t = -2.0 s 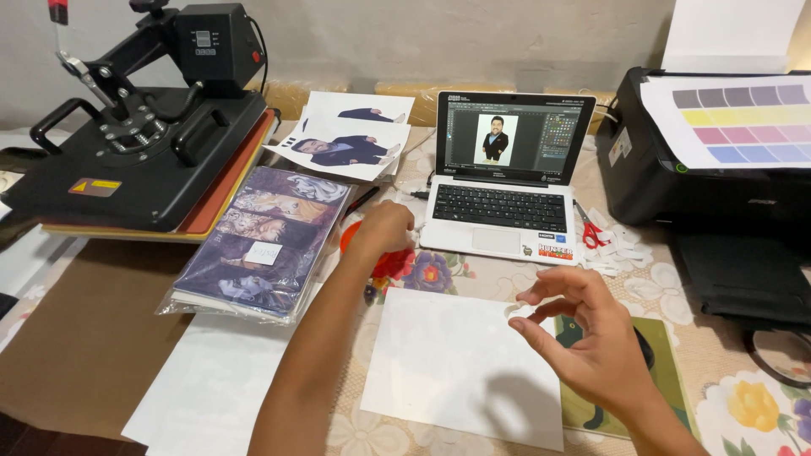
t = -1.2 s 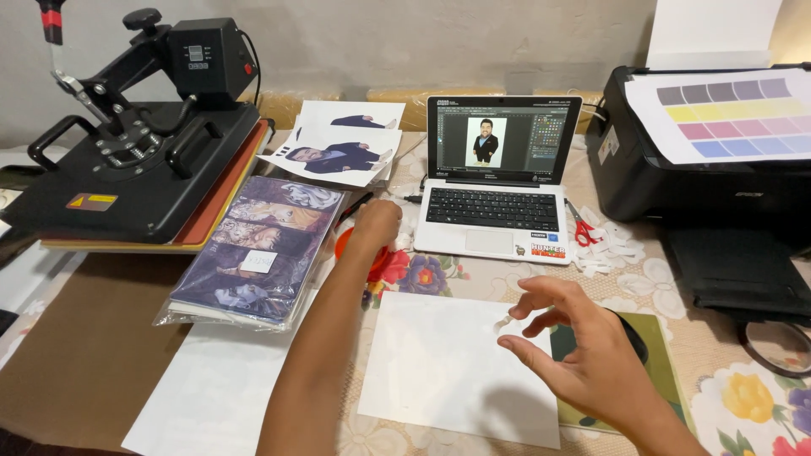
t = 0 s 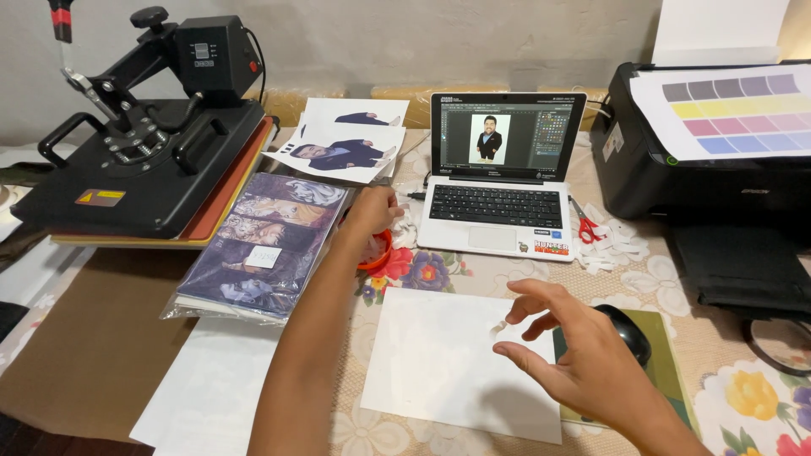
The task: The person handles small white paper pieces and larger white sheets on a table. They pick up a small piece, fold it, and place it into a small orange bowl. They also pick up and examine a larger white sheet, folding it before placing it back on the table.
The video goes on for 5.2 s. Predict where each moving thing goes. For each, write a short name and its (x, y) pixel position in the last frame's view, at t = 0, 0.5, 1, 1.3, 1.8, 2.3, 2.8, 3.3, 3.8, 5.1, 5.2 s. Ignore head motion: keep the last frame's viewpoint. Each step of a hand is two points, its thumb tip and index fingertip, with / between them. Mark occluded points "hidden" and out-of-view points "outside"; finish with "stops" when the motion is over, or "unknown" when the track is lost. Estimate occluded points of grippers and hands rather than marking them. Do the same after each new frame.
small white paper strip: (498, 328) (498, 319) (498, 319) (506, 300) (520, 276) (525, 290) (528, 294) (529, 295) (530, 299) (535, 307) (537, 308)
left hand: (403, 210)/(391, 215) (407, 209)/(402, 215) (407, 208)/(399, 213) (399, 207)/(412, 199) (493, 271)/(500, 254) (506, 293)/(510, 279) (509, 298)/(505, 280) (512, 303)/(506, 287) (511, 307)/(505, 290) (520, 325)/(509, 302) (523, 329)/(509, 303)
right hand: (502, 353)/(509, 291) (499, 345)/(505, 281) (498, 344)/(503, 281) (503, 307)/(513, 266) (515, 294)/(543, 253) (523, 301)/(555, 283) (525, 303)/(559, 286) (525, 303)/(562, 287) (525, 306)/(563, 292) (528, 316)/(576, 300) (529, 316)/(577, 298)

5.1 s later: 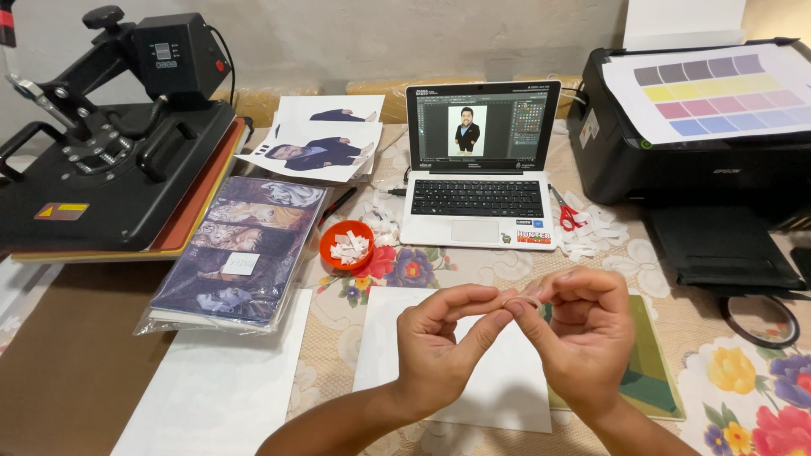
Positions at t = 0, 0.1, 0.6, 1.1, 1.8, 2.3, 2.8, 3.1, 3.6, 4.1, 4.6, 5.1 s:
small white paper strip: (521, 299) (523, 300) (520, 297) (513, 297) (513, 309) (514, 301) (508, 301) (503, 296) (515, 300) (515, 299) (510, 307) (503, 306)
left hand: (507, 319)/(494, 296) (510, 322)/(494, 297) (508, 319)/(498, 296) (497, 312)/(479, 287) (501, 314)/(474, 285) (491, 307)/(474, 276) (493, 304)/(489, 275) (482, 301)/(487, 270) (506, 303)/(507, 310) (500, 302)/(493, 305) (497, 306)/(506, 315) (501, 312)/(492, 312)
right hand: (515, 308)/(561, 289) (516, 309)/(563, 287) (518, 313)/(580, 281) (534, 303)/(578, 285) (534, 308)/(558, 290) (568, 285)/(547, 275) (531, 293)/(512, 306) (524, 286)/(516, 307) (533, 289)/(519, 312) (539, 284)/(525, 308) (526, 308)/(517, 314) (521, 306)/(511, 314)

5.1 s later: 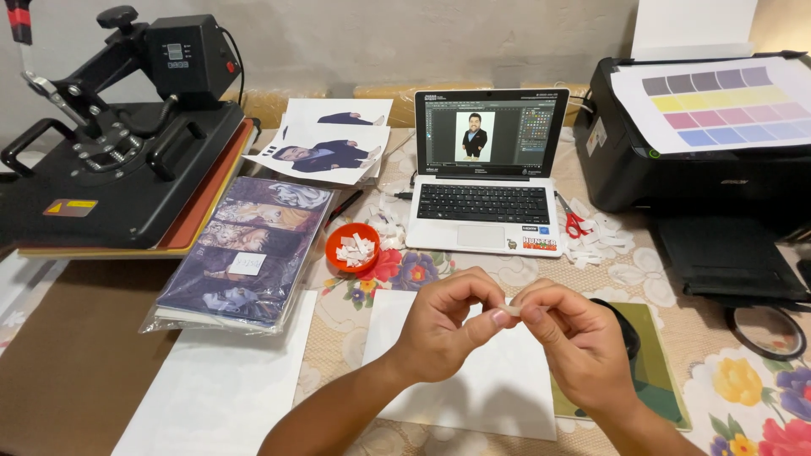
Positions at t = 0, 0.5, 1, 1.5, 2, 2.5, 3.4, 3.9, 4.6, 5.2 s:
large white paper sheet: (465, 364) (465, 364) (465, 364) (465, 364) (416, 368) (422, 365) (441, 329) (488, 262) (486, 213) (465, 230)
small white paper strip: (511, 310) (493, 303) (353, 238) hidden hidden hidden hidden hidden hidden hidden
left hand: (509, 316)/(499, 316) (479, 291)/(474, 294) (341, 239)/(344, 245) (342, 246)/(341, 242) (348, 245)/(338, 238) (383, 254)/(376, 245) (422, 252)/(416, 208) (347, 218)/(388, 207) (494, 305)/(491, 272) (474, 299)/(482, 274)
right hand: (528, 311)/(518, 319) (513, 324)/(503, 321) (488, 340)/(495, 305) (492, 352)/(499, 291) (497, 343)/(500, 300) (503, 326)/(501, 290) (512, 286)/(508, 256) (574, 247)/(571, 228) (545, 260)/(558, 228) (530, 293)/(519, 298)

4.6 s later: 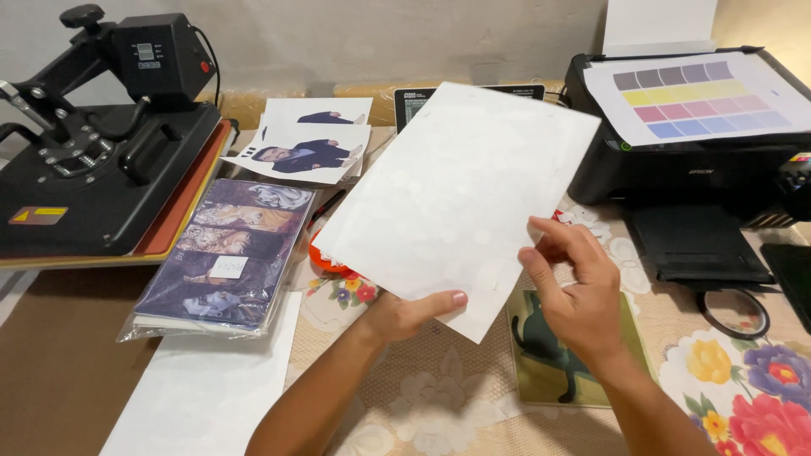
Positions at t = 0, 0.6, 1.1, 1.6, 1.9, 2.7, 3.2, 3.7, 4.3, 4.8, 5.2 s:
large white paper sheet: (459, 203) (443, 221) (474, 221) (481, 227) (468, 232) (448, 349) (457, 343) stops
small white paper strip: hidden hidden hidden hidden hidden (481, 338) (479, 336) (481, 333) (481, 254) (487, 266) (489, 268)
left hand: (475, 295)/(471, 264) (456, 291)/(463, 267) (438, 296)/(436, 300) (438, 306)/(470, 313) (417, 301)/(454, 268) (386, 374)/(363, 355) (365, 230)/(369, 223) (371, 209)/(377, 215) (455, 255)/(460, 249) (467, 270)/(472, 268) (470, 276)/(475, 270)
right hand: (523, 250)/(534, 218) (509, 282)/(498, 288) (515, 310)/(507, 304) (509, 308)/(515, 307) (507, 300)/(508, 302) (490, 340)/(491, 340) (488, 342)/(489, 338) (489, 338)/(491, 335) (476, 269)/(494, 237) (479, 278)/(501, 247) (481, 278)/(508, 250)

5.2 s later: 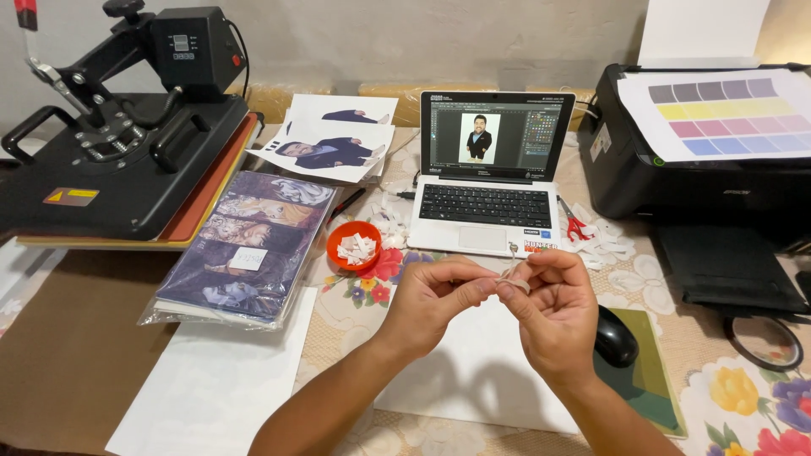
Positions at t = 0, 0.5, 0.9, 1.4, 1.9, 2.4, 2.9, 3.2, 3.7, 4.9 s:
small white paper strip: (512, 280) (512, 283) (514, 287) (519, 297) (515, 281) (523, 290) (514, 289) (510, 289) (510, 295) (511, 297)
left hand: (492, 287)/(498, 281) (496, 291)/(499, 285) (496, 293)/(500, 287) (498, 300)/(501, 292) (502, 301)/(505, 292) (498, 299)/(499, 298) (493, 297)/(492, 300) stops
right hand: (503, 289)/(532, 263) (508, 292)/(543, 272) (506, 294)/(547, 278) (507, 298)/(555, 288) (507, 298)/(556, 278) (517, 295)/(576, 274) (536, 293)/(594, 278) (504, 313)/(543, 261) (531, 295)/(550, 283) (541, 287)/(552, 270)

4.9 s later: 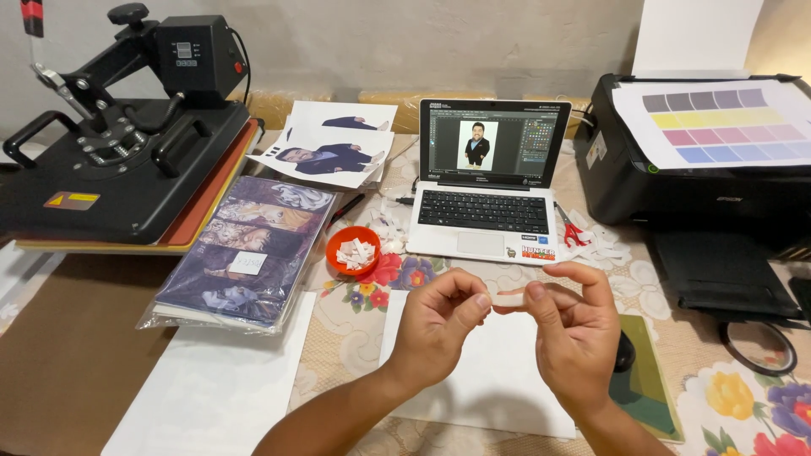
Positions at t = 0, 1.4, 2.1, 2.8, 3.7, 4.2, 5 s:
large white paper sheet: (478, 360) (478, 360) (478, 360) (469, 355) (486, 204) (471, 186) (454, 189)
small white paper strip: (507, 300) (420, 235) hidden hidden hidden hidden hidden
left hand: (486, 298)/(486, 305) (405, 234)/(398, 231) (337, 245)/(336, 232) (395, 290)/(380, 266) (430, 260)/(429, 225) (445, 239)/(437, 233) (439, 238)/(437, 250)
right hand: (536, 291)/(547, 274) (529, 295)/(545, 279) (510, 339)/(506, 291) (520, 319)/(526, 301) (562, 242)/(577, 238) (588, 227)/(598, 230) (580, 232)/(583, 238)

